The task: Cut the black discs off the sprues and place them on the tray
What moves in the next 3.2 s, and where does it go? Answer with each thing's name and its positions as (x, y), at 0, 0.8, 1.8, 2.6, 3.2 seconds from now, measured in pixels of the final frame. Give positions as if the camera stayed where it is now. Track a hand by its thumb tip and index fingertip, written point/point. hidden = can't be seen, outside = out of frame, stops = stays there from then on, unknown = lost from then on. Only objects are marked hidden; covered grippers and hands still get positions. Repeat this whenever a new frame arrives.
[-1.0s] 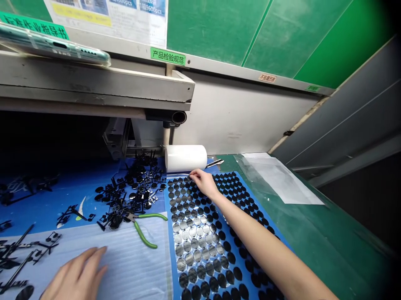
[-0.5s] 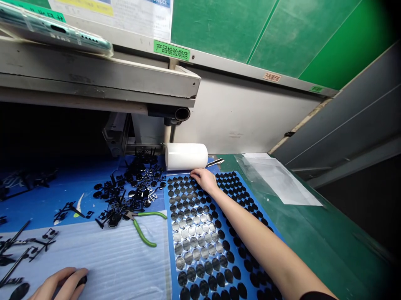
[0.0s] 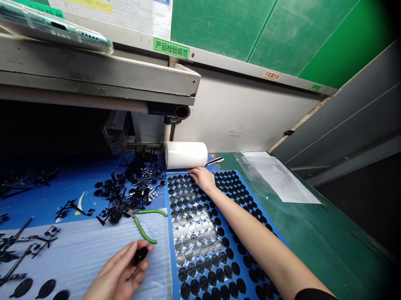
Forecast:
black plastic disc: (141, 254) (173, 238) (198, 172) stops
black plastic disc: (136, 259) hidden hidden (182, 228) (191, 218)
left hand: (135, 247)/(140, 245) (171, 231)/(172, 229) (183, 220)/(180, 219) (186, 227)/(185, 216) (194, 223)/(192, 201)
right hand: (191, 173)/(190, 171) (175, 242)/(177, 236) (198, 172)/(198, 169) (197, 172)/(196, 169) (193, 220)/(191, 221)

